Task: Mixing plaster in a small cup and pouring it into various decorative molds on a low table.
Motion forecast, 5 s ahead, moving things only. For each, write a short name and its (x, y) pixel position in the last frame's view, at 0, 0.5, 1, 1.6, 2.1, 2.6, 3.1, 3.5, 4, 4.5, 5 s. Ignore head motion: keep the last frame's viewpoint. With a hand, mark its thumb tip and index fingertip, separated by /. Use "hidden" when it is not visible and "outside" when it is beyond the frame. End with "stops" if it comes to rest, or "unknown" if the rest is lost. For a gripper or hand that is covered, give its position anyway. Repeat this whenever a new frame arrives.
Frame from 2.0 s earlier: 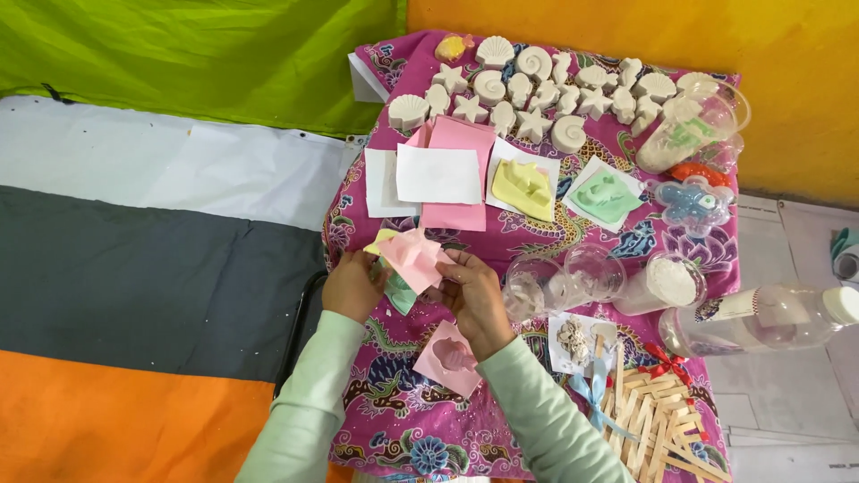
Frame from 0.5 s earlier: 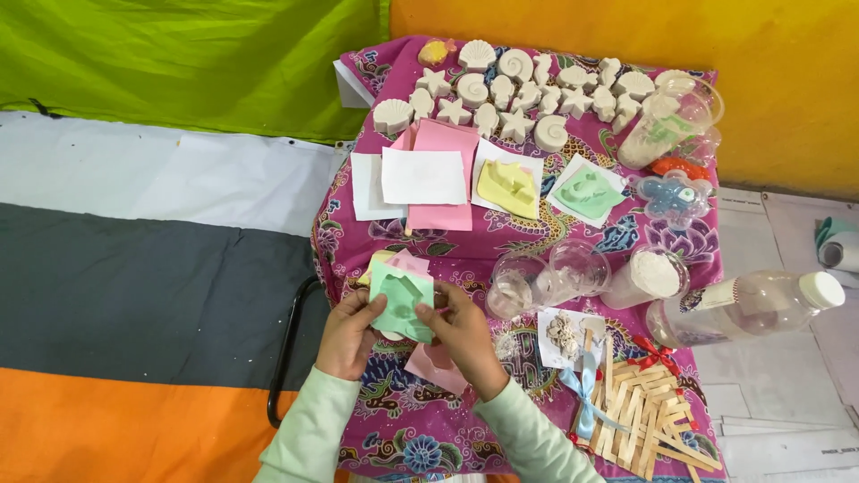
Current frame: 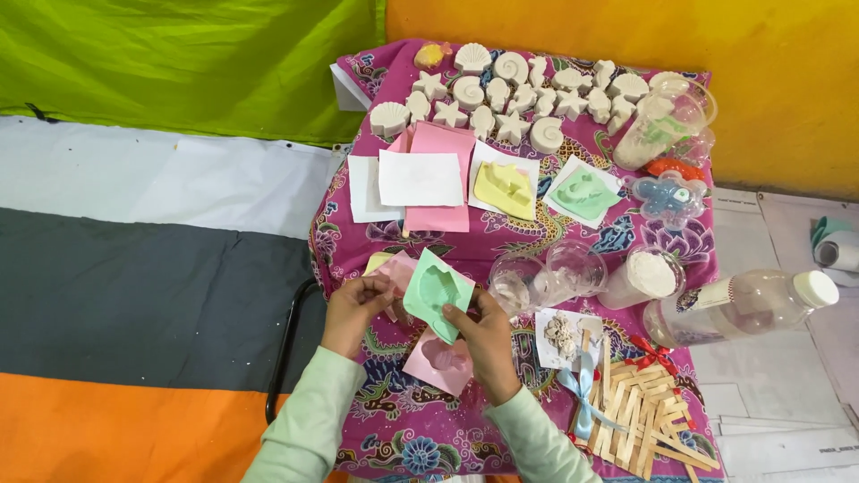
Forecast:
green silicone mold: (438, 294) (435, 294) (437, 343) (310, 324) (361, 343) (477, 367) (504, 370) (526, 380) stops
pink sea creature mold: (442, 360) (442, 360) (442, 360) (432, 357) (405, 267) stops
clear plastic cup of plaster mix: (515, 286) (515, 286) (515, 286) (515, 286) (515, 286) (515, 286) (515, 286) (521, 295) (516, 330) (506, 332) (502, 335)
left hand: (395, 295)/(389, 289) (412, 288)/(410, 286) (424, 324)/(426, 302) (288, 310)/(295, 299) (342, 331)/(350, 309) (466, 355)/(466, 338) (514, 348)/(478, 270) (535, 324)/(490, 242) (536, 352)/(518, 309) (529, 345)/(508, 323) (519, 355)/(495, 315)
right hand: (445, 307)/(455, 296) (440, 305)/(452, 283) (440, 314)/(442, 312) (443, 350)/(446, 326) (419, 273)/(439, 249) (483, 377)/(493, 348) (518, 358)/(528, 359) (531, 320)/(539, 306) (543, 353)/(547, 342) (529, 357)/(529, 346) (512, 362)/(507, 353)

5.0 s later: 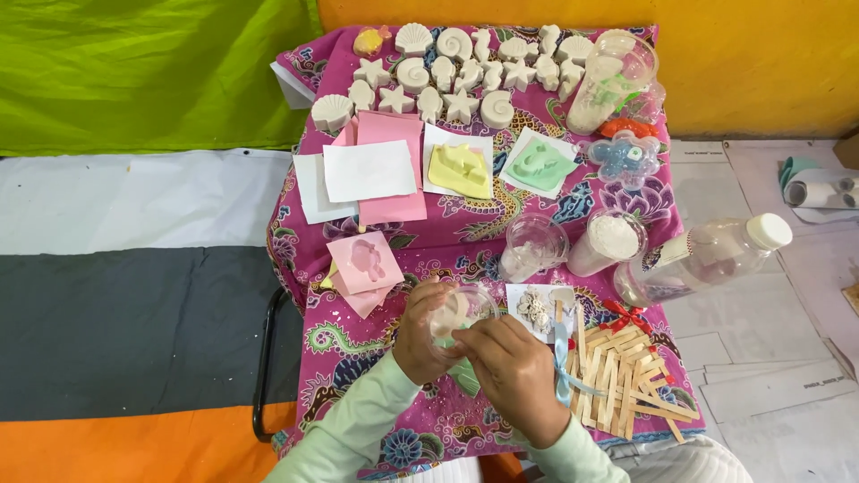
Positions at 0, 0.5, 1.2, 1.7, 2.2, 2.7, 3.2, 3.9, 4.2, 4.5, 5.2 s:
clear plastic cup of plaster mix: (460, 317) (463, 315) (455, 321) (455, 331) (456, 328) (452, 328) (449, 320) (447, 324) (449, 322) (449, 315) (440, 308)
clear plastic spoon: (474, 322) (468, 322) (468, 318) (465, 332) (459, 317) (457, 326) (455, 348) (464, 350) (458, 355) (488, 337) (561, 335)
left hand: (477, 334)/(445, 298) (483, 324)/(451, 301) (482, 327)/(443, 300) (481, 335)/(438, 310) (480, 335)/(441, 309) (478, 332)/(437, 310) (473, 328)/(427, 299) (474, 334)/(425, 306) (472, 330)/(425, 301) (472, 331)/(427, 295) (467, 317)/(414, 282)
right hand: (463, 344)/(456, 335) (473, 335)/(469, 331) (481, 335)/(480, 324) (477, 340)/(472, 336) (472, 342)/(468, 326) (469, 337)/(464, 331) (480, 373)/(475, 367) (490, 370)/(488, 362) (485, 382)/(483, 374) (531, 350)/(525, 342) (577, 359)/(575, 347)

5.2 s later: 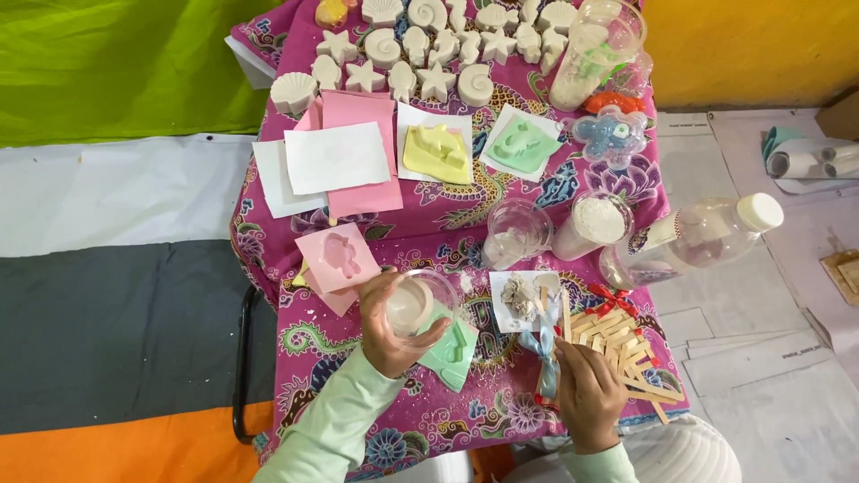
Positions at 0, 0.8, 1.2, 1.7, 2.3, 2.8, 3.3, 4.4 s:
clear plastic cup of plaster mix: (419, 305) (438, 333) (440, 330) (430, 324) (430, 318) (430, 322) (427, 307) (422, 310)
clear plastic spoon: (546, 326) (444, 324) (442, 330) (440, 337) (433, 356) (444, 343) (466, 328) (547, 324)
left hand: (448, 313)/(388, 281) (460, 330)/(425, 315) (461, 337)/(423, 317) (456, 331)/(405, 303) (454, 328)/(404, 299) (457, 331)/(407, 303) (456, 320)/(402, 285) (453, 318)/(398, 287)
right hand: (562, 351)/(560, 339) (462, 349)/(446, 331) (446, 350)/(441, 342) (464, 347)/(456, 340) (460, 390)/(458, 377) (472, 356)/(466, 350) (524, 332)/(511, 325) (589, 347)/(585, 344)

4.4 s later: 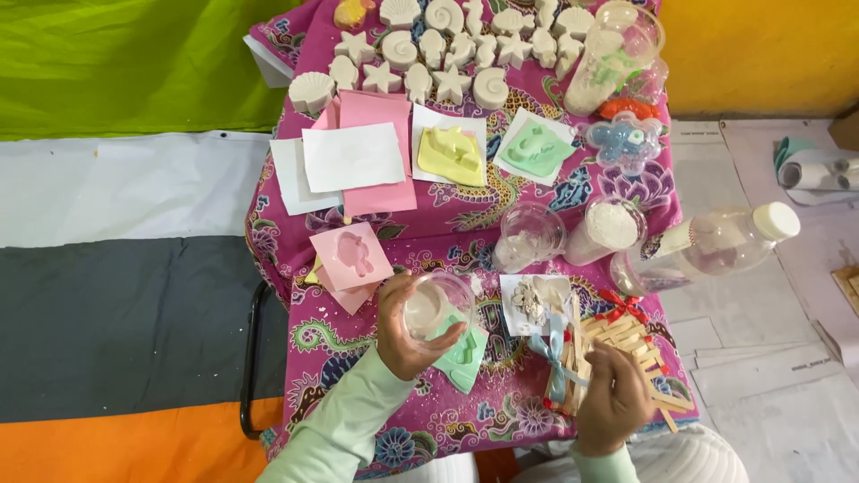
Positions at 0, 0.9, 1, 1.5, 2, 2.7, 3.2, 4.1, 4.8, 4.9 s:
clear plastic cup of plaster mix: (435, 309) (444, 327) (445, 329) (450, 330) (450, 323) (436, 305) (431, 308) (439, 325) (447, 327) (447, 328)
clear plastic spoon: (557, 326) (456, 338) (451, 354) (450, 338) (460, 350) (544, 308) (561, 326) (450, 315) (453, 319) (453, 322)
left hand: (465, 318)/(412, 285) (473, 343)/(420, 303) (473, 338)/(421, 303) (473, 345)/(432, 311) (474, 339)/(436, 303) (458, 310)/(420, 276) (456, 313)/(412, 282) (469, 327)/(427, 305) (470, 324)/(435, 309) (471, 324)/(437, 309)
right hand: (600, 350)/(595, 346) (475, 369)/(472, 353) (466, 386)/(462, 375) (470, 363)/(461, 349) (488, 364)/(481, 358) (609, 325)/(600, 319) (592, 358)/(592, 354) (465, 336)/(463, 322) (468, 337)/(466, 331) (463, 339)/(460, 332)

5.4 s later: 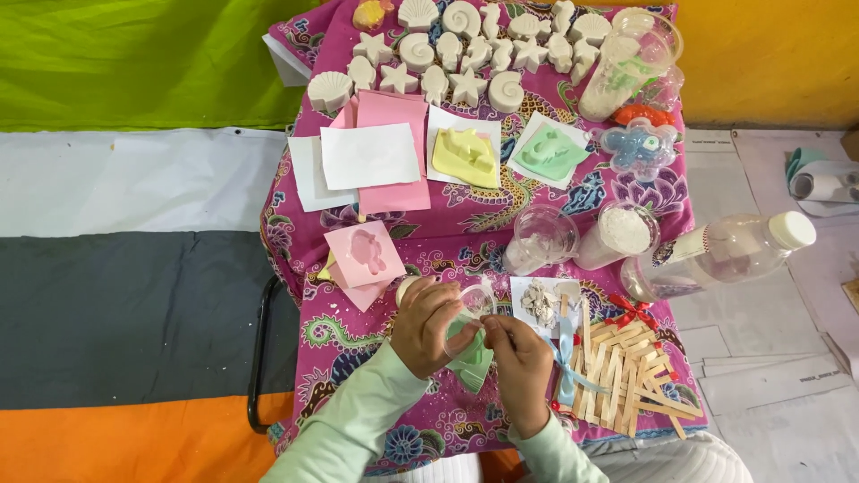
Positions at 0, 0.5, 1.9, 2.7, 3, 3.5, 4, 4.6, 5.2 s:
green silicone mold: (470, 357) (470, 357) (470, 357) (465, 351) (466, 344) (466, 319) stops
clear plastic cup of plaster mix: (447, 303) (450, 322) (403, 317) (404, 318) (404, 317) (406, 320) (419, 328) (431, 328) (440, 319)
clear plastic spoon: (471, 315) (480, 323) (489, 353) (503, 350) (503, 347) (504, 323) (482, 331) (460, 328) (473, 325)
left hand: (478, 316)/(459, 304) (475, 320)/(444, 297) (433, 323)/(382, 290) (435, 324)/(382, 286) (435, 324)/(382, 287) (440, 328)/(386, 285) (447, 337)/(403, 296) (465, 330)/(449, 311) (469, 326)/(430, 290)
right hand: (488, 326)/(486, 319) (523, 323)/(515, 318) (517, 383)/(514, 372) (487, 371)/(506, 331) (489, 360)/(500, 329) (490, 336)/(513, 308) (500, 351)/(496, 340) (476, 343)/(470, 333) (515, 327)/(500, 324)

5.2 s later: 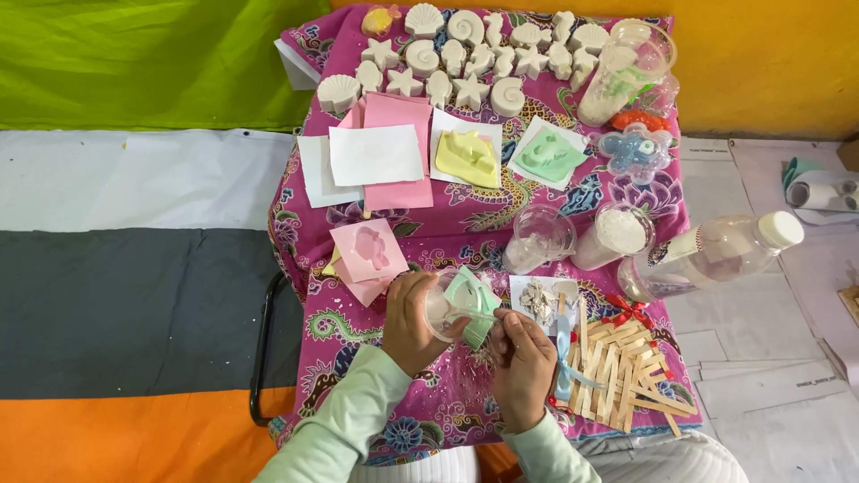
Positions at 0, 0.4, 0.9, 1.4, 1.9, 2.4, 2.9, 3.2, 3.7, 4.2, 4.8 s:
clear plastic cup of plaster mix: (444, 306) (427, 293) (410, 287) (417, 289) (438, 303) (437, 311) (441, 297) (425, 289) (420, 288) (431, 296) (434, 307)
clear plastic spoon: (475, 314) (494, 301) (504, 312) (499, 314) (464, 320) (468, 319) (484, 305) (511, 304) (502, 311) (515, 303) (466, 316)
left hand: (472, 314)/(435, 277) (460, 304)/(412, 262) (442, 294)/(390, 257) (445, 295)/(398, 260) (454, 306)/(427, 282) (466, 315)/(456, 295) (467, 307)/(422, 267) (452, 299)/(404, 262) (449, 295)/(402, 261) (454, 303)/(412, 269) (465, 311)/(458, 299)
right hand: (516, 317)/(501, 314) (550, 311)/(538, 305) (547, 329)/(536, 321) (534, 332)/(521, 326) (488, 342)/(484, 332) (499, 324)/(486, 317) (542, 316)/(529, 307) (573, 320)/(559, 311) (535, 337)/(525, 328) (571, 329)/(560, 322) (488, 322)/(476, 314)

